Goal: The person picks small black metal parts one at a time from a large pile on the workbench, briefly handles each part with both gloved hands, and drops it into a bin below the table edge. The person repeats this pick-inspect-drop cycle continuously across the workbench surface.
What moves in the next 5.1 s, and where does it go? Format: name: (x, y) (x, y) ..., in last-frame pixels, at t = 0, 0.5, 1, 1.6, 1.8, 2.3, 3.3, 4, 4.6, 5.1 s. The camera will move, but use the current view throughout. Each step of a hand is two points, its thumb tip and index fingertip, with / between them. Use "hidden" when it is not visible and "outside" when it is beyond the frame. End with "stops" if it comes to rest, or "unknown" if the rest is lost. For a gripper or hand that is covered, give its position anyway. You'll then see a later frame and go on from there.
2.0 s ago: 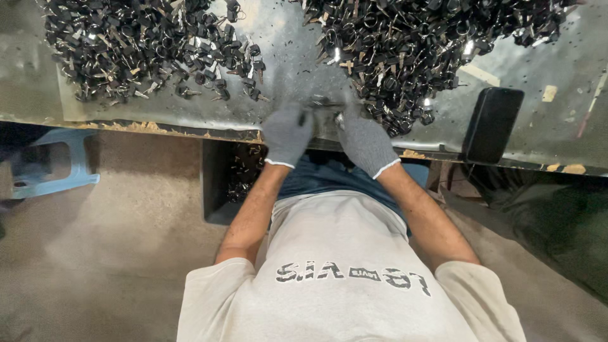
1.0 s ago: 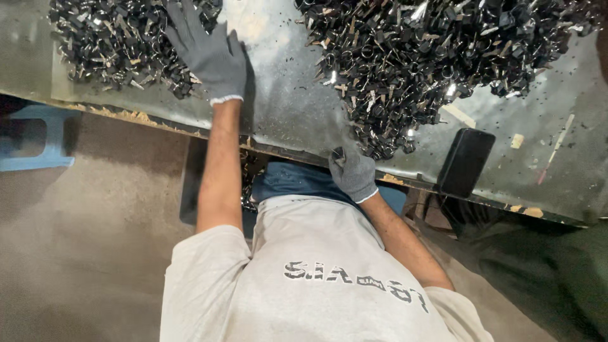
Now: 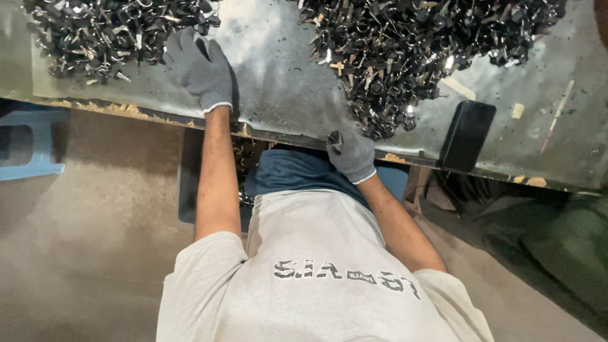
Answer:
small metal cutting tool: (335, 141) (373, 144) (360, 143) (347, 130) (352, 132) (338, 130) (339, 129) (340, 131) (340, 134) (350, 128)
heap of black-headed keys: (114, 33) (129, 9) stops
black-headed keys on a ring: hidden (362, 134) (343, 122) (338, 118) hidden hidden hidden hidden hidden hidden
left hand: (214, 30)/(190, 16) (351, 148)/(356, 128) (337, 127)/(327, 125) (328, 137)/(331, 126) (328, 128)/(322, 107) (327, 127)/(326, 120) (326, 126)/(330, 115) (325, 124)/(332, 100) (323, 129)/(322, 123) (316, 131)/(310, 122)
right hand: (322, 133)/(331, 117) (367, 148)/(374, 134) (346, 140)/(357, 124) (343, 137)/(352, 120) (342, 139)/(355, 127) (335, 134)/(344, 123) (336, 138)/(344, 128) (337, 138)/(345, 119) (341, 140)/(349, 125) (342, 132)/(354, 126)

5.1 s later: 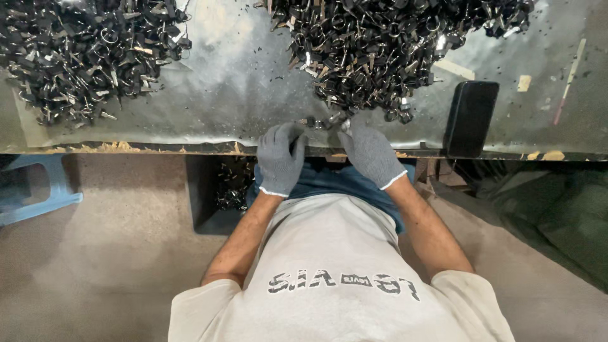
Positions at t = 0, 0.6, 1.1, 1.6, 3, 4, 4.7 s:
small metal cutting tool: (345, 125) (335, 128) hidden hidden (327, 141) (331, 136) hidden
left hand: (310, 136)/(302, 128) (318, 128)/(314, 116) (318, 130)/(321, 122) (318, 130)/(321, 120) (316, 111)/(314, 100) (326, 131)/(325, 121) (321, 129)/(322, 121)
right hand: (337, 132)/(349, 122) (331, 136)/(338, 124) (330, 137)/(338, 131) (335, 133)/(343, 127) (329, 152)/(333, 120) (332, 148)/(336, 133) (335, 138)/(338, 126)

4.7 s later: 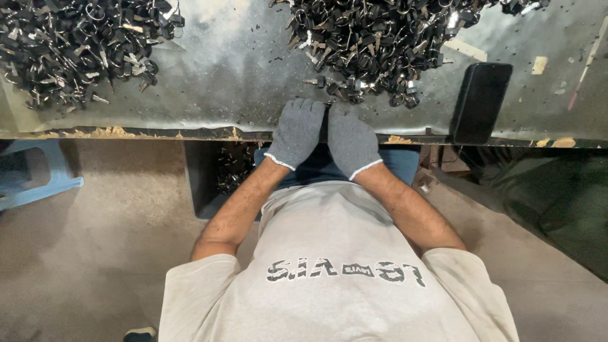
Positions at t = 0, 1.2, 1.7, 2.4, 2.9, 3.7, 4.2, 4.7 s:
small metal cutting tool: hidden (326, 114) (335, 113) (346, 111) (334, 112) (346, 105) (333, 118) (319, 131)
black-headed keys on a ring: hidden (329, 99) (327, 114) hidden hidden hidden hidden hidden
black-headed keys on a ring: (318, 82) (318, 82) (318, 82) (318, 82) (318, 82) (323, 91) (324, 101) hidden
left hand: (322, 114)/(323, 105) (317, 115)/(322, 92) (322, 122)/(317, 120) (323, 120)/(320, 104) (319, 115)/(320, 106) (319, 92)/(323, 70) (314, 115)/(317, 99) (314, 107)/(321, 90)
right hand: (336, 123)/(340, 110) (326, 119)/(333, 108) (340, 132)/(342, 112) (342, 120)/(352, 115) (333, 126)/(339, 112) (341, 118)/(349, 106) (333, 118)/(338, 99) (323, 137)/(331, 119)

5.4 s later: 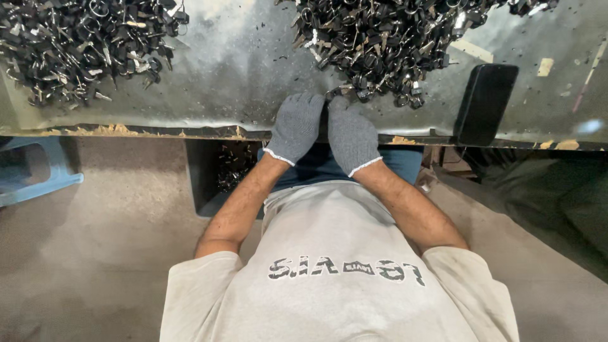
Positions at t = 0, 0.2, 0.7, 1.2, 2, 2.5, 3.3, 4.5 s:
small metal cutting tool: (327, 116) (329, 111) (333, 101) hidden hidden (335, 111) (335, 109) hidden
black-headed keys on a ring: hidden hidden hidden hidden hidden hidden (332, 99) (328, 88)

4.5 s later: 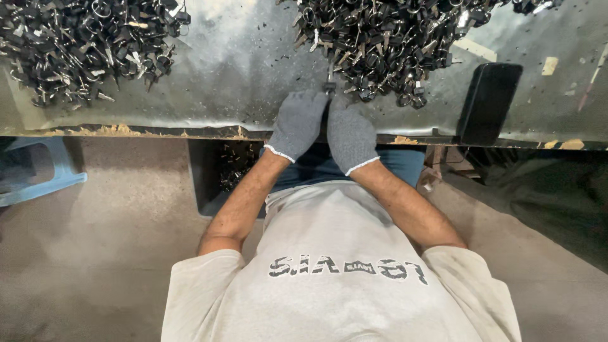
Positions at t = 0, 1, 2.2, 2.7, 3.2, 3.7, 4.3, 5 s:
small metal cutting tool: hidden hidden (331, 111) (346, 107) (335, 101) hidden hidden hidden
left hand: (324, 104)/(326, 96) (323, 107)/(331, 89) (317, 110)/(314, 85) (330, 101)/(329, 84) (323, 107)/(325, 87) (324, 112)/(322, 99) (327, 115)/(321, 114) (342, 93)/(346, 77)
right hand: (338, 111)/(345, 97) (334, 117)/(340, 104) (328, 121)/(336, 91) (340, 116)/(350, 105) (337, 117)/(344, 102) (336, 115)/(346, 102) (336, 126)/(344, 107) (335, 131)/(344, 108)

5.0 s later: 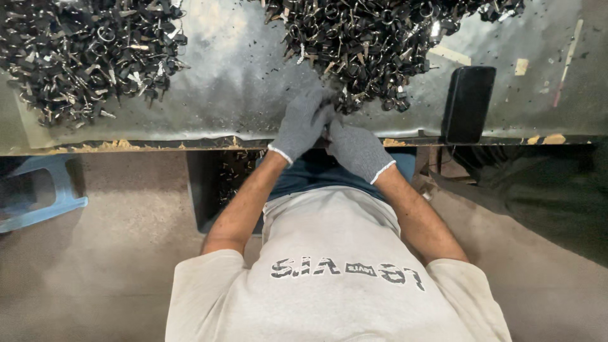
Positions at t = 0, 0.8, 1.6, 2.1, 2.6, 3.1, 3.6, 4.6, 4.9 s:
small metal cutting tool: hidden (325, 117) (323, 115) (323, 114) (322, 125) (321, 135) (329, 122) (327, 115) (326, 113)
black-headed keys on a ring: (336, 101) (323, 102) (317, 103) (315, 106) (320, 105) hidden hidden hidden hidden
left hand: (331, 102)/(333, 87) (313, 118)/(316, 108) (314, 120)/(310, 116) (313, 122)/(307, 123) (314, 122)/(309, 123) (309, 108)/(329, 87) (309, 115)/(311, 104) (309, 121)/(312, 108) (313, 116)/(308, 109)
right hand: (328, 140)/(335, 118) (321, 128)/(326, 118) (328, 137)/(332, 104) (320, 124)/(329, 101) (325, 127)/(330, 104) (321, 143)/(325, 126) (327, 138)/(334, 126) (327, 124)/(331, 121) (323, 123)/(331, 109)

